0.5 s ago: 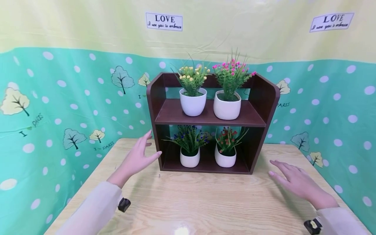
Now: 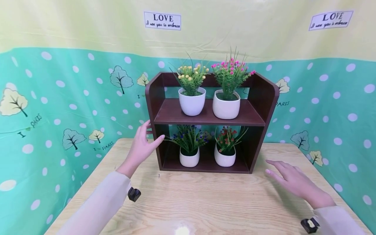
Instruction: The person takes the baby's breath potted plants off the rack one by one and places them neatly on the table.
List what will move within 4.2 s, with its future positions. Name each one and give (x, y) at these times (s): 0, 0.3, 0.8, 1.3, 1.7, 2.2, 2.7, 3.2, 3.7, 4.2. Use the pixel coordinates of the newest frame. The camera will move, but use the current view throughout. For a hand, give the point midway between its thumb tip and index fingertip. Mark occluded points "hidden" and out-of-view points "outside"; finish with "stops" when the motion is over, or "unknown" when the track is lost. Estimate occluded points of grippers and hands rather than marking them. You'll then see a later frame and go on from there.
left hand: (155, 127) (153, 121) (151, 113) stops
right hand: (267, 167) (264, 167) (257, 164) (250, 154) (245, 139) (241, 122) (238, 108) (233, 99) (228, 97) (229, 97)

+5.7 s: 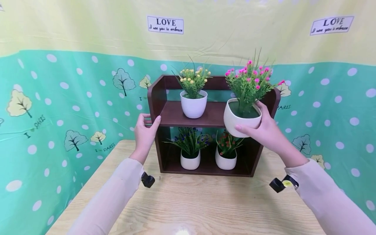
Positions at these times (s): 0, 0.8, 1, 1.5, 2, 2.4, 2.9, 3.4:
pink-flowered plant in white pot: (246, 106) (265, 126) (269, 131) (277, 146) (287, 161) (293, 171) (297, 178) (301, 185)
right hand: (247, 111) (267, 136) (270, 141) (271, 164) (286, 172) (292, 180) (293, 183) (301, 186)

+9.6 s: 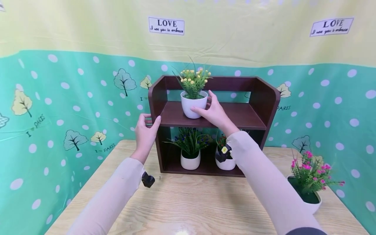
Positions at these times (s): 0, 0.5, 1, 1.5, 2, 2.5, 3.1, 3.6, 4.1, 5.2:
yellow-flowered plant in white pot: (194, 96) (194, 96) (194, 96) (196, 96) (197, 98) (201, 100) (214, 105) (223, 110) (234, 122) (255, 158)
right hand: (199, 97) (198, 97) (196, 97) (197, 98) (198, 99) (203, 102) (216, 109) (225, 116) (238, 128) (260, 163)

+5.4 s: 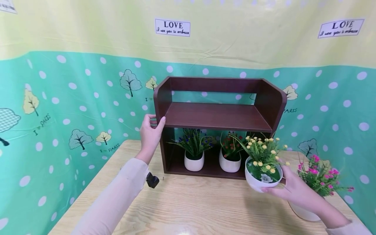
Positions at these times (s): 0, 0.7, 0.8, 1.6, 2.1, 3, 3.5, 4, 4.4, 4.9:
yellow-flowered plant in white pot: (263, 166) (271, 178) (271, 180) (271, 186) stops
right hand: (267, 173) (275, 184) (273, 186) (272, 192) (273, 191) (282, 187) (288, 173) (290, 153) (288, 140) (278, 124)

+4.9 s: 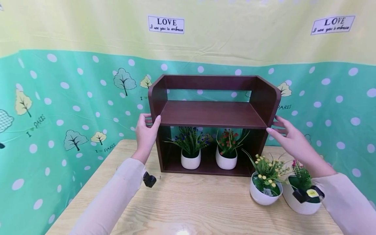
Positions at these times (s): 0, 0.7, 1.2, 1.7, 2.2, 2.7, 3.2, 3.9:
left hand: (153, 115) (153, 115) (153, 115) (152, 119) (172, 135) (200, 154) (215, 164) (217, 155)

